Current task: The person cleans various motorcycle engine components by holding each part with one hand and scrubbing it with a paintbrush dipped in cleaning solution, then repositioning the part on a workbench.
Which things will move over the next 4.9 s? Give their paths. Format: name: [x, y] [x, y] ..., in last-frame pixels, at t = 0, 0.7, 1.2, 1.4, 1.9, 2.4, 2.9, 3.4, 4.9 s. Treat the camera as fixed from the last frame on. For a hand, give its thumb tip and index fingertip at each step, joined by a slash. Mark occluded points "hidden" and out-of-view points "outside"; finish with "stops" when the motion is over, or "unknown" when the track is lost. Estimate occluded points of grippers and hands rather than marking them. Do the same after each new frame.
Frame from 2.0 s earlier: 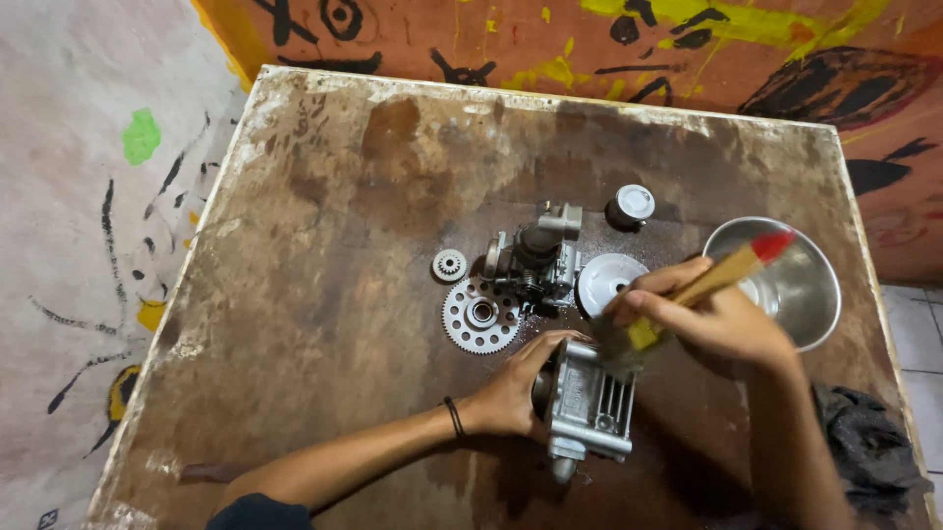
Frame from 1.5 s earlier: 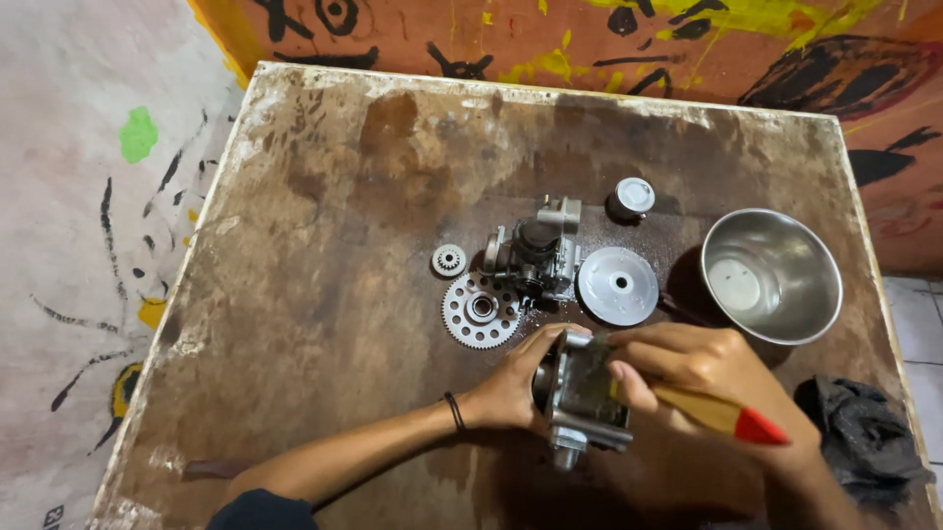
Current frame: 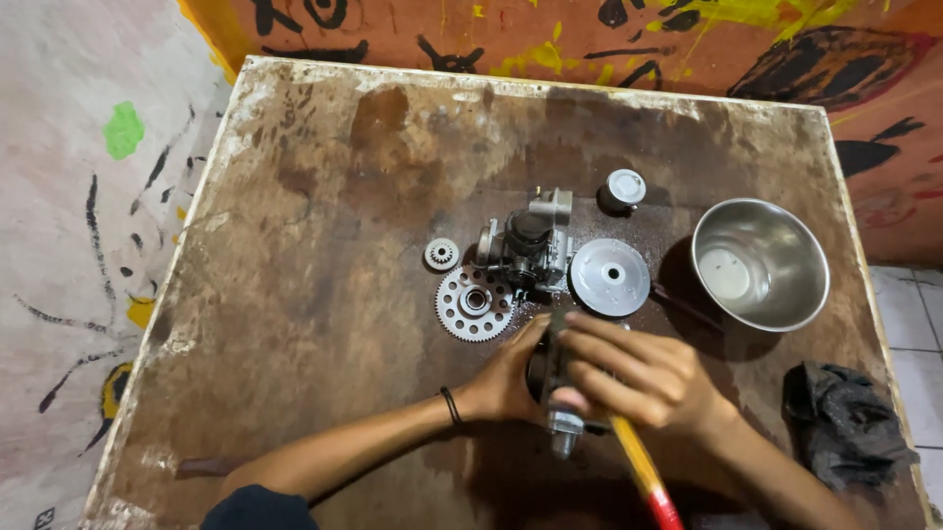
wooden paintbrush with red tip: [616, 424] [609, 443] [612, 416] [590, 428] [628, 413] [599, 432] [615, 425] [633, 416] [607, 423]
left hand: [564, 423]/[571, 316] [569, 398]/[555, 307] [569, 399]/[549, 305] [566, 396]/[556, 323] [572, 398]/[554, 307] [573, 393]/[563, 319] [578, 403]/[560, 309] [579, 402]/[557, 307] [576, 395]/[558, 304]
right hand: [557, 383]/[578, 360] [588, 436]/[552, 383] [586, 381]/[570, 333] [565, 403]/[542, 358] [596, 370]/[590, 326] [569, 395]/[552, 360] [589, 403]/[564, 361] [595, 374]/[589, 339] [577, 389]/[569, 350]

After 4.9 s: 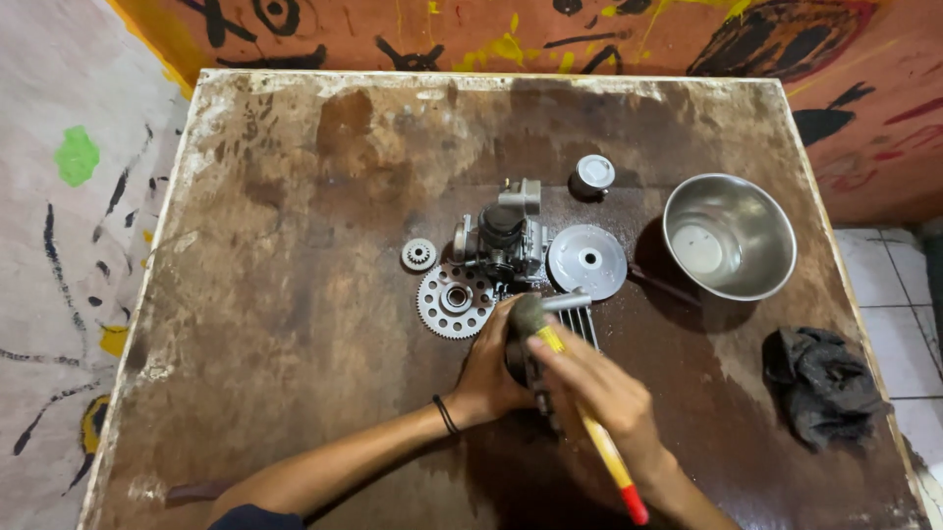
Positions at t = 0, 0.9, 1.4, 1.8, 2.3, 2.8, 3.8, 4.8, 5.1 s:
wooden paintbrush with red tip: [582, 408] [570, 397] [576, 411] [601, 398] [610, 382] [627, 376] [605, 398] [613, 390] [616, 402]
right hand: [552, 377]/[539, 340] [534, 360]/[524, 328] [547, 381]/[527, 347] [575, 373]/[552, 335] [566, 347]/[549, 313] [567, 364]/[552, 346] [548, 410]/[524, 378] [554, 407]/[540, 396] [559, 415]/[540, 399]

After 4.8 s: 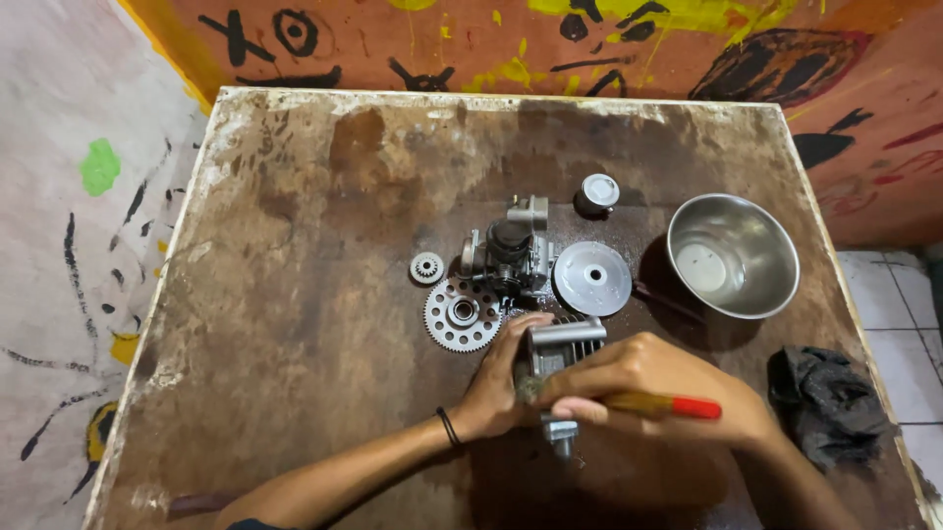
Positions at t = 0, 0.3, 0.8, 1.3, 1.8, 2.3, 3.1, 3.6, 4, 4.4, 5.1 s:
wooden paintbrush with red tip: [619, 400] [622, 412] [613, 377] [658, 408] [638, 426] [659, 419] [533, 424] [530, 412] [537, 343] [515, 358] [514, 326]
finned metal engine cylinder block: [566, 374] [565, 372] [567, 374] [560, 370] [560, 369] [560, 363] [558, 362] [556, 357] [558, 364] stops
left hand: [557, 395]/[544, 319] [558, 401]/[543, 317] [559, 404]/[546, 319] [556, 404]/[540, 319] [555, 405]/[538, 318] [557, 402]/[537, 313] [549, 395]/[536, 313] [541, 410]/[533, 309] [547, 407]/[533, 319] [545, 410]/[539, 326] [550, 411]/[549, 342]
right hand: [561, 416]/[547, 406] [566, 424]/[547, 408] [560, 384]/[543, 366] [596, 442]/[579, 428] [587, 444]/[581, 439] [604, 432]/[599, 424] [499, 457]/[526, 417] [506, 441]/[521, 402] [522, 367]/[517, 328] [503, 376]/[506, 349] [490, 338]/[513, 329]

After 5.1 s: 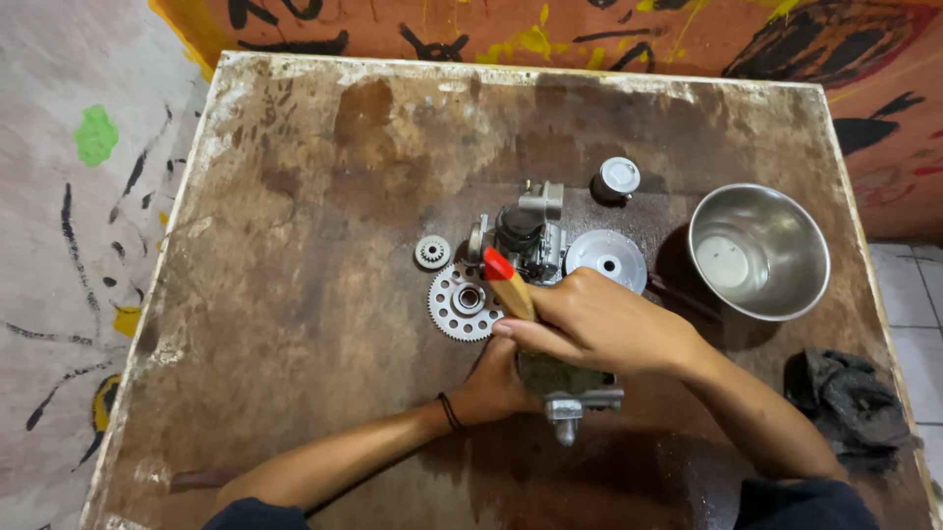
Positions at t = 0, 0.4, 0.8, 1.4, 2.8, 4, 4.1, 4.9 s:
wooden paintbrush with red tip: [530, 321] [558, 320] [570, 315] [599, 307] [595, 342] [645, 344] [649, 345] [669, 333]
left hand: [562, 406]/[564, 334] [562, 399]/[548, 306] [565, 397]/[548, 300] stops
right hand: [505, 333]/[529, 323] [529, 331]/[561, 323] [542, 322]/[564, 317] [572, 305]/[599, 297] [566, 351]/[591, 338] [590, 357]/[597, 350] [593, 379]/[605, 369] [600, 341]/[619, 323]

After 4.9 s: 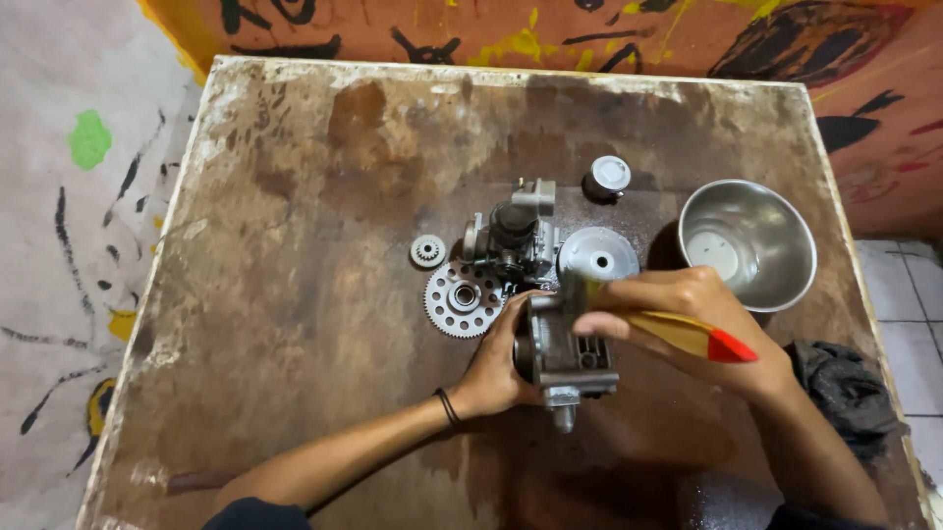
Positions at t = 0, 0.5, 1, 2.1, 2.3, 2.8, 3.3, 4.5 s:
wooden paintbrush with red tip: [659, 322] [657, 354] [669, 328] [645, 340] [620, 345] [580, 343] [616, 344] [680, 326]
right hand: [591, 332]/[609, 314] [590, 376]/[620, 370] [606, 326]/[623, 331] [583, 320]/[601, 338] [568, 339]/[585, 350] [542, 319]/[565, 327] [568, 322]/[584, 331] [628, 330]/[629, 352]

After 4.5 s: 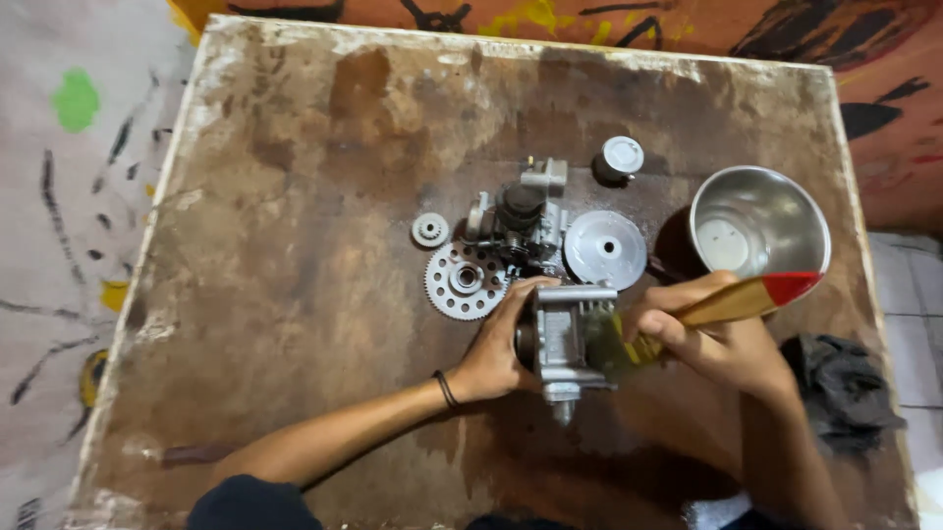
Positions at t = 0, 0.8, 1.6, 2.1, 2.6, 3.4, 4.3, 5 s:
wooden paintbrush with red tip: [695, 315] [604, 333] [669, 323] [690, 323] [676, 344] [700, 380] [707, 377] [702, 361]
right hand: [641, 318]/[641, 340] [554, 350]/[580, 346] [607, 325]/[634, 324] [631, 323]/[647, 332] [614, 338]/[653, 340] [619, 370]/[652, 378] [629, 377]/[654, 377] [640, 360]/[663, 377]

